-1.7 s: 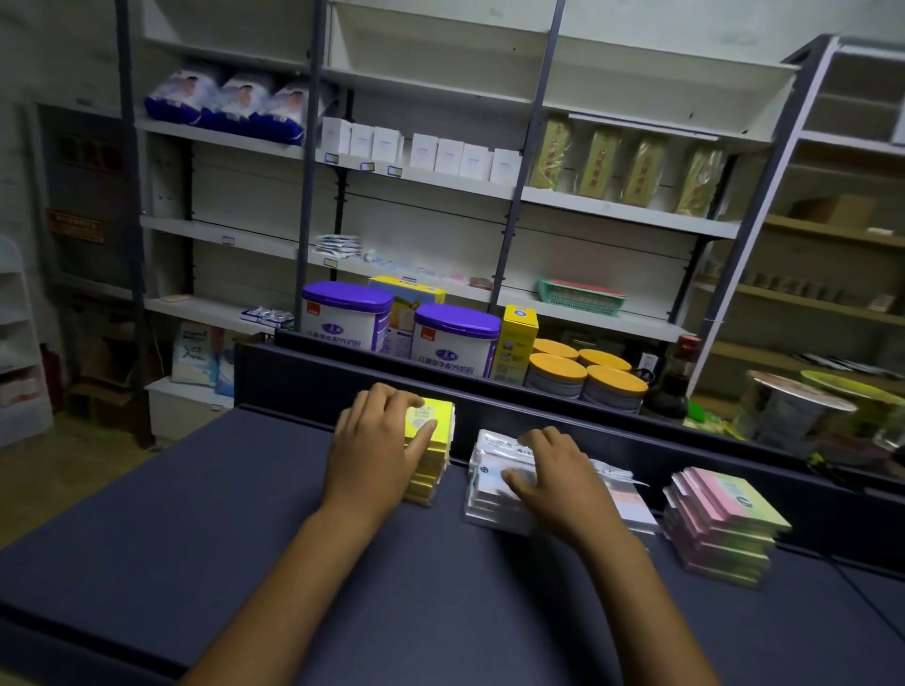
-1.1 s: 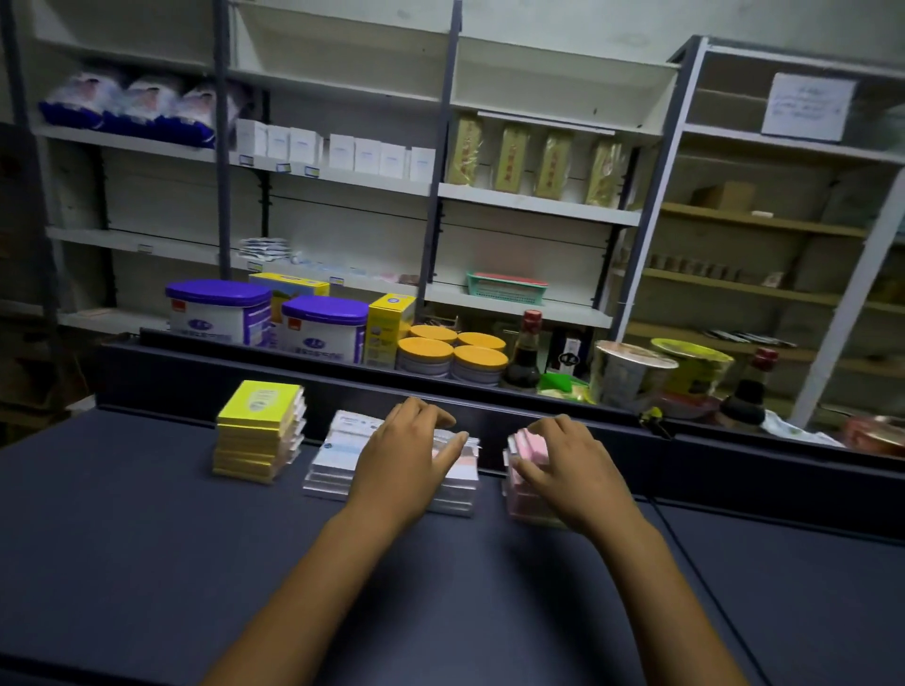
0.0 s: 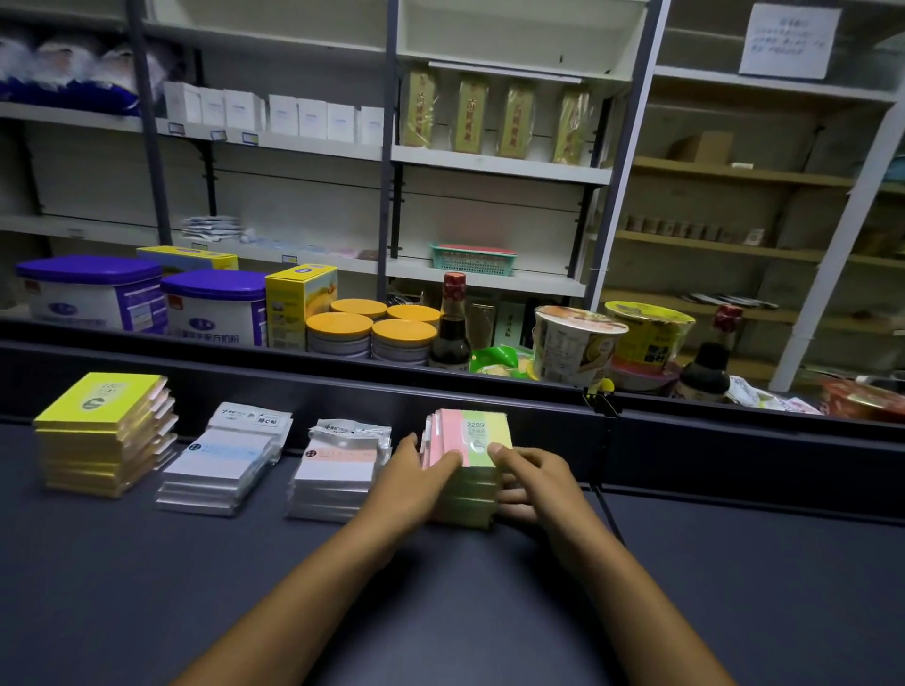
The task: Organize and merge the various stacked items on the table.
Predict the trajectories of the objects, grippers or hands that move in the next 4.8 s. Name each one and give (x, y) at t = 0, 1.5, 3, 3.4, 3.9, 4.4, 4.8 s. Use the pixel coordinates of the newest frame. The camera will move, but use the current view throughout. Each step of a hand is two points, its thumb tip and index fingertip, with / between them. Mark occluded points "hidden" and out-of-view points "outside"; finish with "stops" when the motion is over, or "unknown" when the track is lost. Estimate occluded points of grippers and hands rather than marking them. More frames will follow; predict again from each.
stack of pink and green sticky note packs: (467, 464) (469, 462) (472, 466) (475, 455) (474, 467) (475, 443) (474, 475)
left hand: (462, 451)/(434, 434) (469, 493)/(462, 439) (475, 504)/(436, 420) (471, 496)/(458, 420) (472, 504)/(455, 431) (477, 466)/(453, 412) (471, 523)/(459, 461)
right hand: (487, 449)/(486, 457) (478, 506)/(489, 433) (455, 513)/(478, 429) (460, 505)/(480, 426) (458, 516)/(476, 434) (472, 488)/(490, 428) (487, 521)/(499, 437)

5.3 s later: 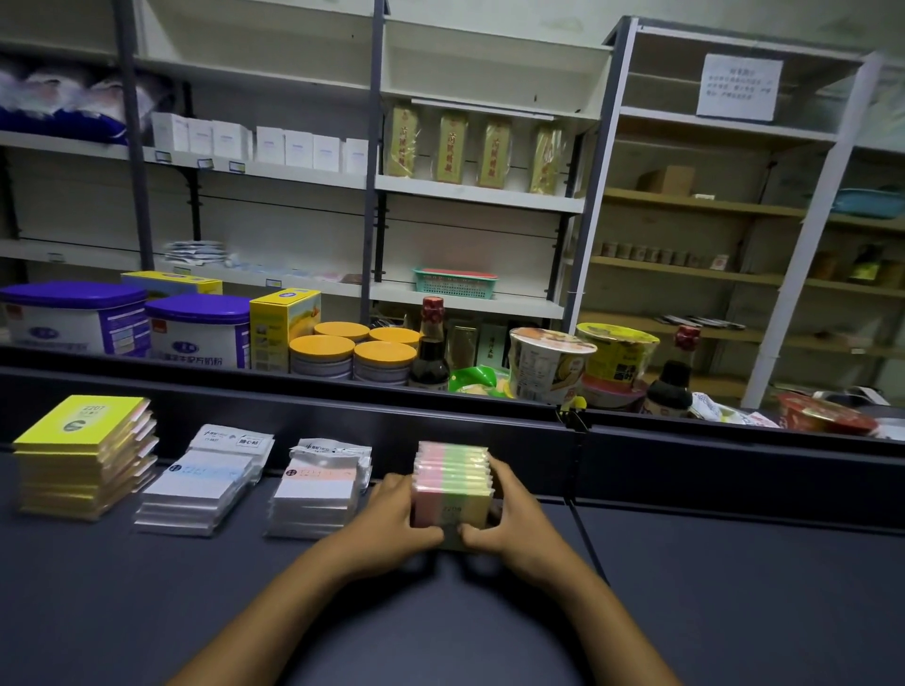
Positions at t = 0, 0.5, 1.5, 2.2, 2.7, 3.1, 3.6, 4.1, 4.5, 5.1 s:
stack of pink and green sticky note packs: (452, 489) (457, 489) (480, 494) (505, 494) stops
stack of white note packs with pink labels: (318, 489) (318, 489) (318, 489) (318, 489) (316, 484) (333, 466) (326, 462) (325, 463) (333, 464) (323, 474)
left hand: (448, 530)/(452, 481) (448, 522)/(452, 491) (471, 465)/(450, 515) (307, 431)/(294, 432) (306, 466)/(291, 456) (320, 486)/(319, 435) (310, 487)/(327, 448) (298, 496)/(323, 449) (308, 501)/(314, 442) (313, 478)/(307, 427)
right hand: (452, 534)/(470, 453) (467, 523)/(464, 468) (495, 472)/(489, 517) (377, 430)/(402, 403) (333, 475)/(357, 475) (344, 503)/(352, 457) (343, 495)/(341, 446) (353, 505)/(336, 443) (355, 503)/(340, 461) (347, 489)/(365, 426)

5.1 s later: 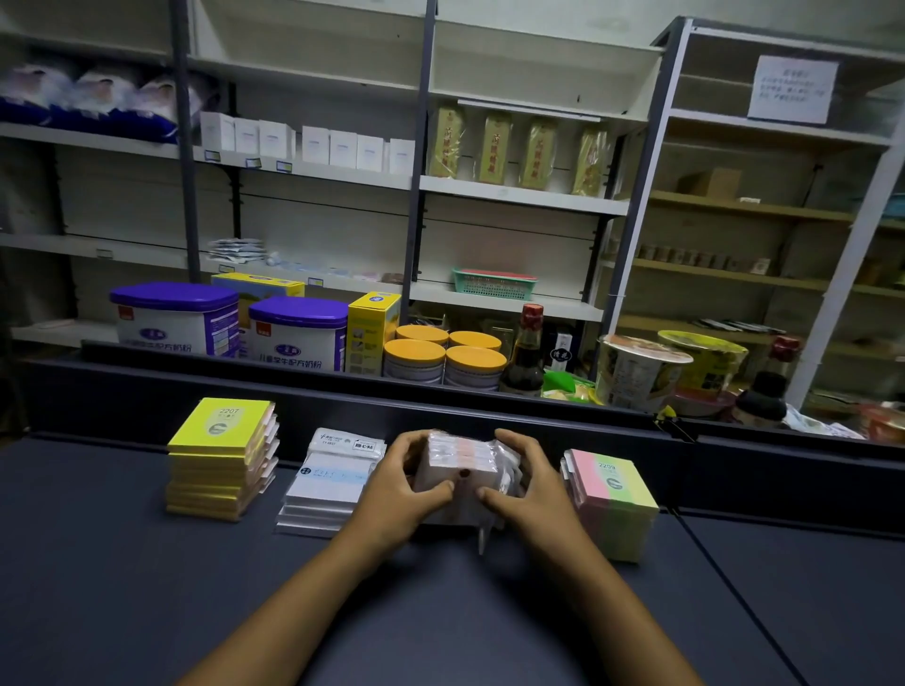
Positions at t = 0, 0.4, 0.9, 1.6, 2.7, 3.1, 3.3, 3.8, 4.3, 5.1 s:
left hand: (448, 484)/(438, 434) (446, 503)/(445, 445) (444, 488)/(429, 433) (445, 486)/(445, 452) (434, 512)/(432, 466) (442, 475)/(435, 462) (452, 474)/(440, 487) (458, 474)/(435, 513) (392, 477)/(392, 479) (314, 478)/(311, 456)
right hand: (481, 496)/(493, 434) (483, 515)/(486, 458) (484, 503)/(477, 452) (482, 495)/(483, 455) (478, 515)/(480, 464) (484, 480)/(484, 465) (488, 484)/(485, 495) (495, 483)/(501, 507) (463, 470)/(473, 439) (343, 484)/(375, 473)

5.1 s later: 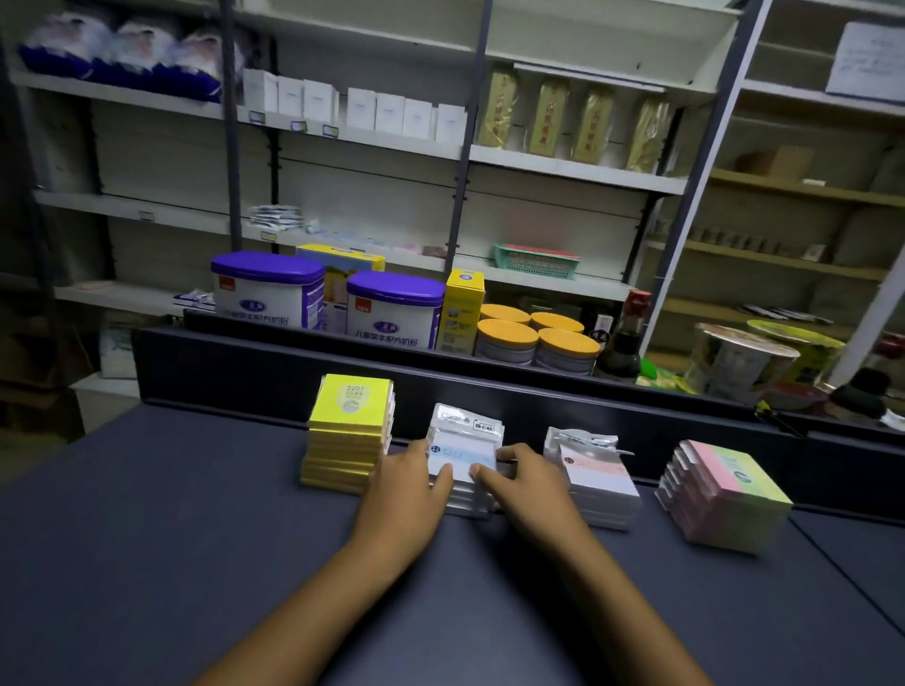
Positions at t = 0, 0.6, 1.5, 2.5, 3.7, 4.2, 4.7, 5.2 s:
stack of white note packs with blue labels: (462, 460) (473, 453) (474, 451) (487, 447) (477, 451) (488, 423) (469, 454) (470, 451)
left hand: (446, 457)/(433, 435) (438, 468)/(437, 425) (439, 471)/(446, 444) (457, 452)/(447, 403) (451, 457)/(426, 408) (471, 453)/(445, 419) (446, 482)/(444, 447) (439, 474)/(434, 443)
right hand: (471, 465)/(492, 454) (477, 485)/(488, 446) (482, 485)/(478, 443) (503, 456)/(510, 408) (498, 474)/(500, 437) (492, 442)/(523, 410) (483, 485)/(489, 453) (483, 482)/(487, 445)

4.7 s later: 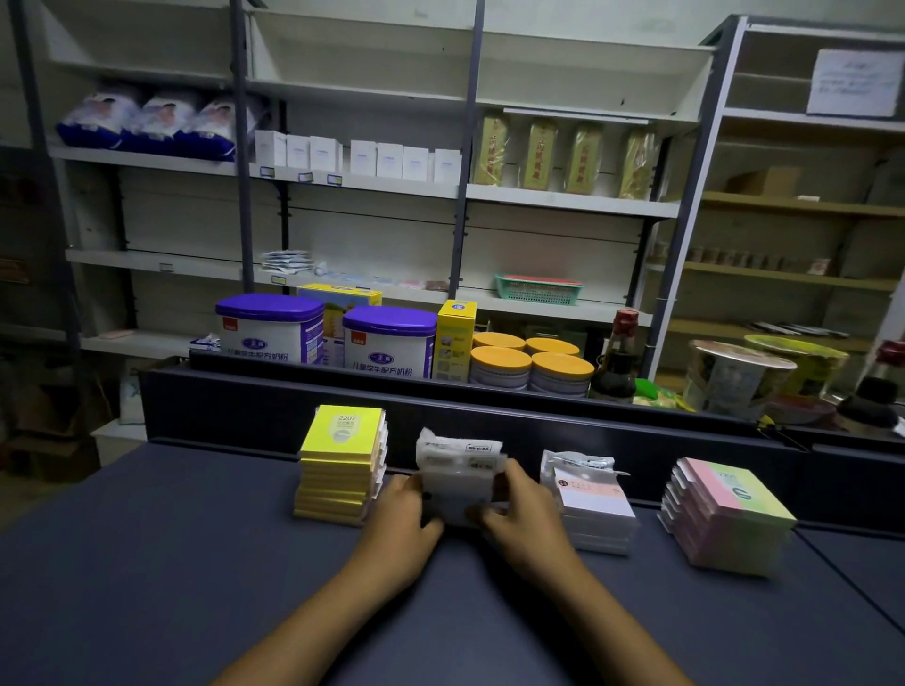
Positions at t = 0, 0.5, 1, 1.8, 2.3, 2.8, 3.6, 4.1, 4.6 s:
left hand: (439, 509)/(437, 473) (432, 502)/(427, 470) (445, 480)/(435, 477) (349, 449)/(344, 472) (322, 427)/(323, 466) (311, 475)/(319, 432) (316, 482)/(332, 445) (311, 476)/(326, 434) (324, 480)/(322, 431)
right hand: (475, 510)/(480, 477) (476, 507)/(479, 470) (480, 480)/(489, 487) (450, 452)/(464, 443) (350, 428)/(359, 469) (329, 478)/(366, 428) (320, 498)/(348, 447) (322, 486)/(332, 436) (327, 494)/(336, 443)

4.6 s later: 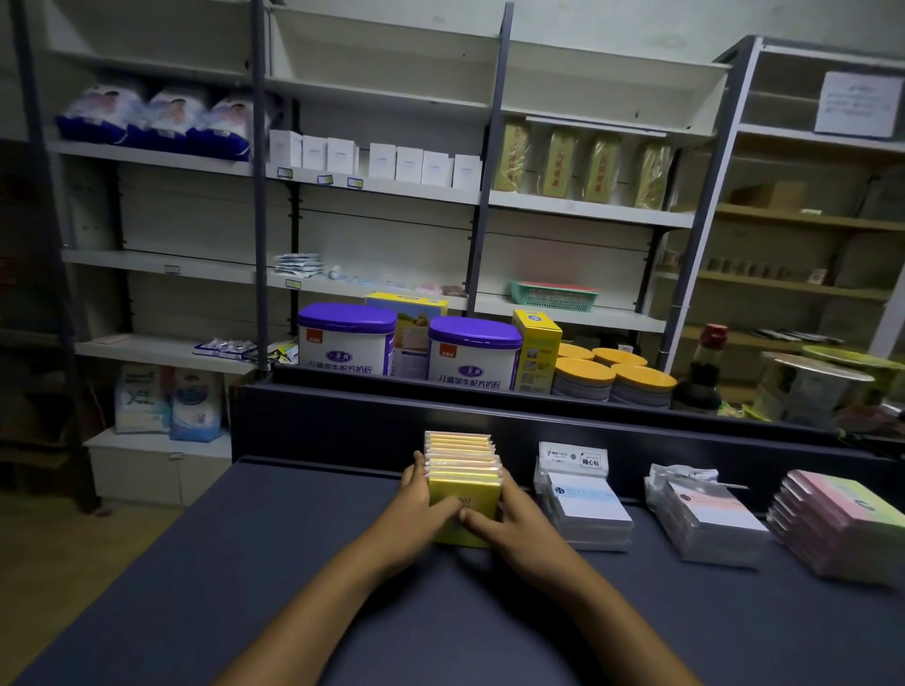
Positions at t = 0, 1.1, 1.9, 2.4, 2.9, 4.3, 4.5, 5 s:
stack of yellow sticky note packs: (462, 485) (451, 478) (455, 489) (459, 482) (458, 486) (448, 489) (447, 489) (448, 471)
left hand: (455, 499)/(435, 448) (465, 507)/(434, 411) (464, 514)/(418, 439) (463, 510)/(419, 432) (463, 509)/(416, 436) (430, 532)/(424, 470) (431, 531)/(428, 475) (440, 452)/(412, 505)
right hand: (463, 514)/(464, 461) (450, 516)/(466, 448) (453, 528)/(462, 444) (457, 527)/(461, 449) (452, 526)/(450, 448) (459, 539)/(463, 469) (456, 540)/(460, 472) (469, 467)/(460, 500)

